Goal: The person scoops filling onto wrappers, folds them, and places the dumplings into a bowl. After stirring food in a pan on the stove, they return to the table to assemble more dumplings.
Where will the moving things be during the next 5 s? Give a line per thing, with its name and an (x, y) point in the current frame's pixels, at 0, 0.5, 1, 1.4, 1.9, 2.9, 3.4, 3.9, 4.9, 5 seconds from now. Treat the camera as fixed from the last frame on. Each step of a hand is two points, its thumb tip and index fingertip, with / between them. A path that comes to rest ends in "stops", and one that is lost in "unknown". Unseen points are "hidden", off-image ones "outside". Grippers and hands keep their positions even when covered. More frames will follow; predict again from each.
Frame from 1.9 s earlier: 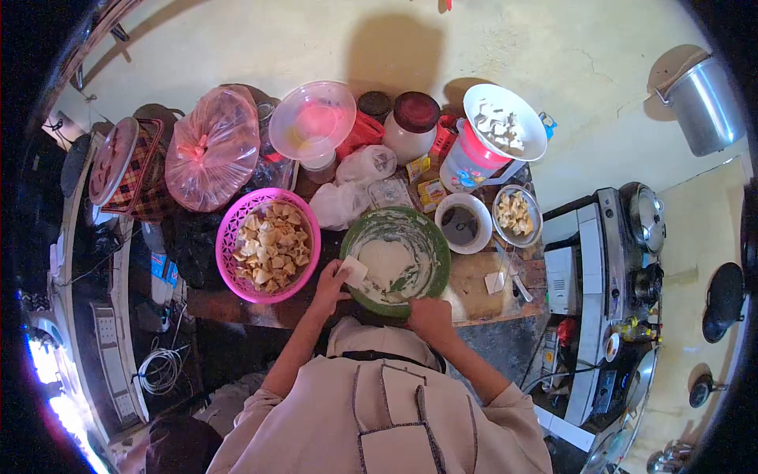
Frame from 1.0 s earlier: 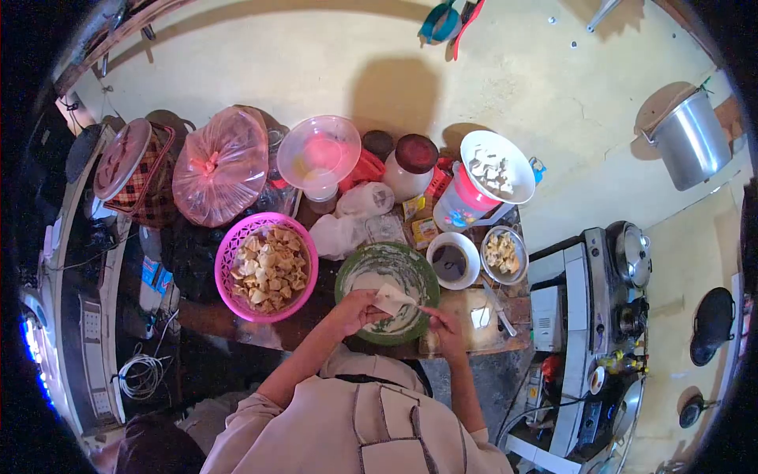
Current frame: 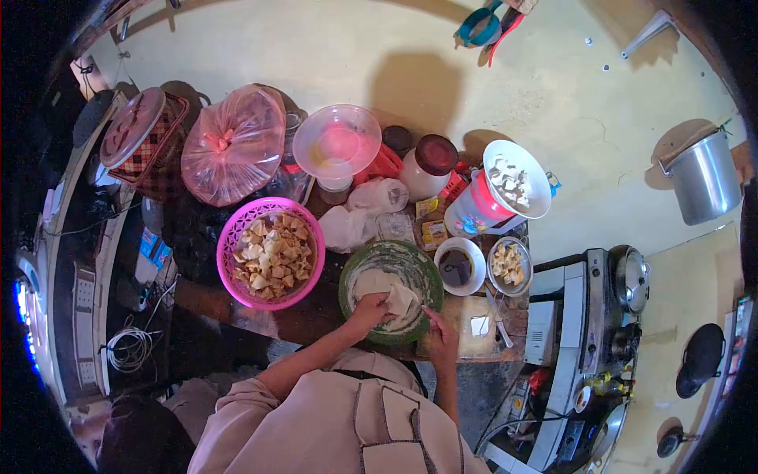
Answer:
metal spoon: (422, 308) (431, 298) (438, 289) (422, 309) hidden hidden hidden hidden hidden hidden
left hand: (390, 303)/(398, 298) (392, 298)/(400, 287) (388, 295)/(397, 283) (387, 289)/(397, 279) (400, 294)/(408, 287) (397, 289)/(400, 285) (394, 287)/(400, 282) (401, 291)/(406, 283) (398, 292)/(400, 288) (398, 290)/(400, 285)
right hand: (433, 320)/(428, 310) (450, 320)/(446, 308) (461, 319)/(458, 307) (426, 319)/(425, 310) (414, 300)/(419, 298) (419, 304)/(427, 298) (410, 308)/(415, 305) (412, 303)/(426, 295) (414, 303)/(418, 297) (414, 303)/(418, 297)

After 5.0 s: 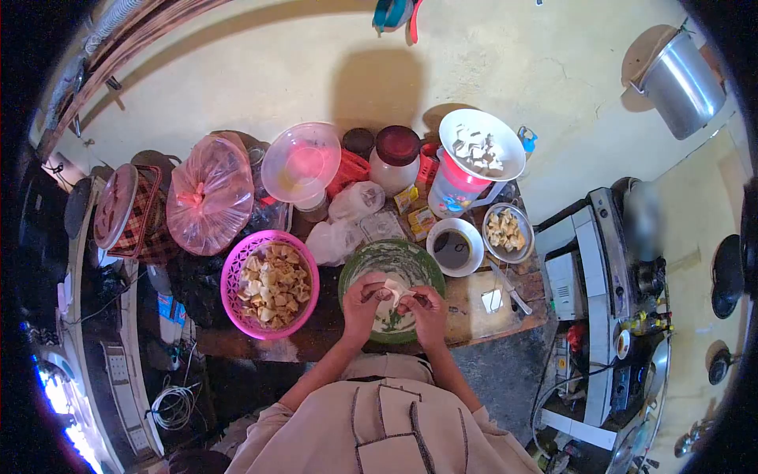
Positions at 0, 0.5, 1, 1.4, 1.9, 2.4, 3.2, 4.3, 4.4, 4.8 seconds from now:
square dumpling wrapper: (394, 293) (396, 297) (396, 289) (416, 284) (414, 288) (392, 287) (411, 293) hidden hidden hidden
left hand: (386, 290)/(386, 285) (387, 298)/(390, 290) (386, 296)/(382, 288) (410, 293)/(408, 283) (407, 293)/(406, 283) (382, 292)/(384, 284) (405, 298)/(401, 288) (331, 306)/(336, 305) (331, 307)/(336, 305) (343, 307)/(346, 305)
right hand: (406, 298)/(409, 292) (405, 299)/(407, 292) (400, 298)/(410, 287) (422, 291)/(426, 283) (422, 290)/(423, 283) (405, 293)/(404, 286) (416, 302)/(418, 288) (516, 250)/(513, 245) (478, 324)/(473, 320) (498, 308)/(508, 299)

